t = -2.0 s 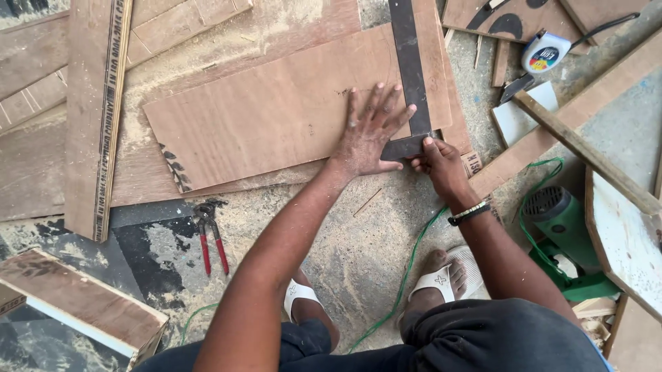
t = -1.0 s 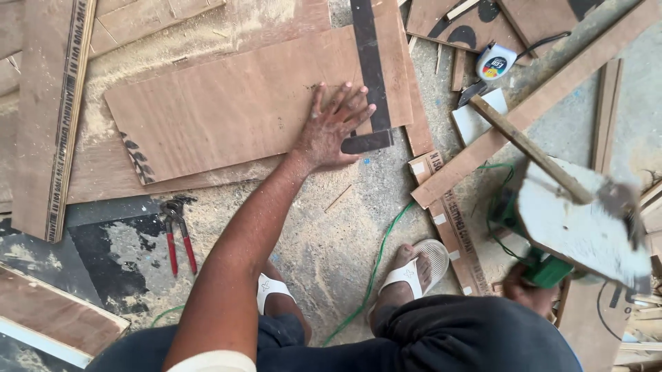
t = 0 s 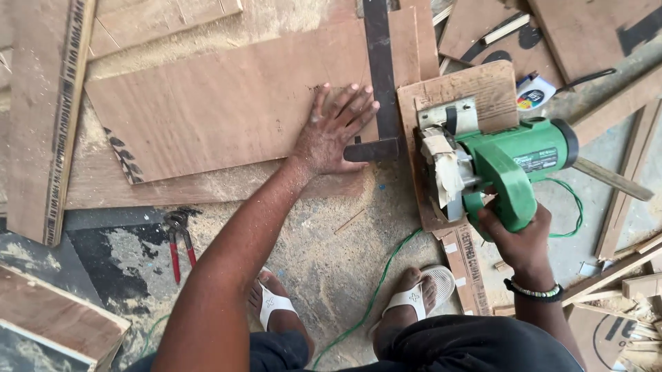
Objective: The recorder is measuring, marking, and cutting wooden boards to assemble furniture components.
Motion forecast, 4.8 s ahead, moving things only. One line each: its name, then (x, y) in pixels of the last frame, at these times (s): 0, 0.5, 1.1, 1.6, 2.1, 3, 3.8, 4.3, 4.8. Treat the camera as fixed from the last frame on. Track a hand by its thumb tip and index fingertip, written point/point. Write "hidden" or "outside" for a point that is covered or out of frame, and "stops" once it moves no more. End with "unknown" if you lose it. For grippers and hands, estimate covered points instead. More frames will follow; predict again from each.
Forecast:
dark metal try square: (382, 77) (382, 77) (382, 77) (382, 77) (382, 77) (382, 77) (382, 77) (379, 56) (423, 218)
green circular saw: (488, 160) (480, 140) (483, 110) (478, 84) (480, 54) (469, 16) (625, 227) (588, 286) (549, 292)
left hand: (365, 169)/(374, 102) (367, 166)/(374, 101) (367, 163)/(377, 100) (365, 163)/(376, 100) (364, 163)/(375, 99) (366, 164)/(375, 100) (366, 165)/(376, 97) (377, 152)/(368, 128) (379, 270)/(386, 241)
right hand: (482, 210)/(490, 190) (516, 212)/(475, 203) (517, 184)/(474, 177) (522, 152)/(474, 149) (523, 111)/(474, 114) (520, 14)/(466, 34) outside (539, 340)/(544, 328) (486, 327)/(481, 321)

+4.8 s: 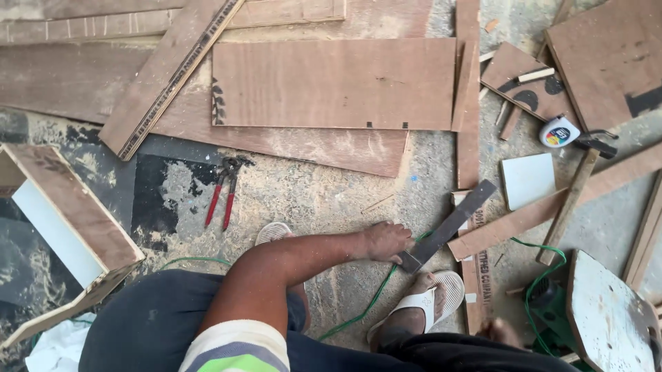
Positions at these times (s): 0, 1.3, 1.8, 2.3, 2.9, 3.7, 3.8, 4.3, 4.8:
plywood panel with black leaf print: (333, 84) (275, 56) (369, 67) (375, 127) (338, 120) (358, 110) stops
blue and white tape measure: (559, 133) (559, 133) (559, 133) (559, 133) (559, 133) (559, 133) (552, 129) (551, 110) (379, 197)
left hand: (398, 265)/(410, 240) (332, 2)/(313, 26) outside (260, 138)/(250, 141) (249, 145)/(223, 132) (255, 163)/(223, 138) (253, 166)/(228, 136) (259, 143)/(236, 121) (359, 196)/(357, 194)
right hand: (495, 353)/(490, 348) (521, 78)/(508, 73) (423, 149)/(428, 138) (410, 150)/(384, 144) (403, 141)/(406, 123) (528, 151)/(572, 128) (526, 144)/(576, 120) (565, 110)/(557, 111) (375, 194)/(379, 191)

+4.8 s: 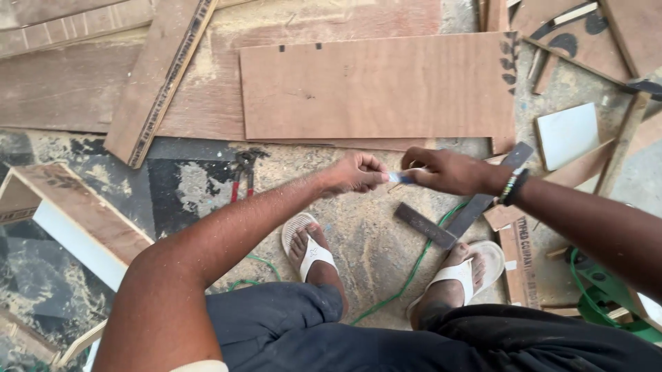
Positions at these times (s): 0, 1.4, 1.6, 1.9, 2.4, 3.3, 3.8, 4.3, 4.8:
blue and white tape measure: (409, 177) (527, 123) stops
pink pencil: hidden hidden hidden hidden hidden (463, 128) (472, 119) (473, 116) (469, 122)
left hand: (386, 177)/(383, 175) (256, 131)/(245, 116) (314, 147)/(313, 108) (414, 179)/(404, 127) (413, 177)/(405, 137) (407, 179)/(406, 141) stops
right hand: (406, 174)/(408, 169) (511, 128)/(516, 125) (511, 126)/(515, 124) (510, 114)/(524, 98) unknown

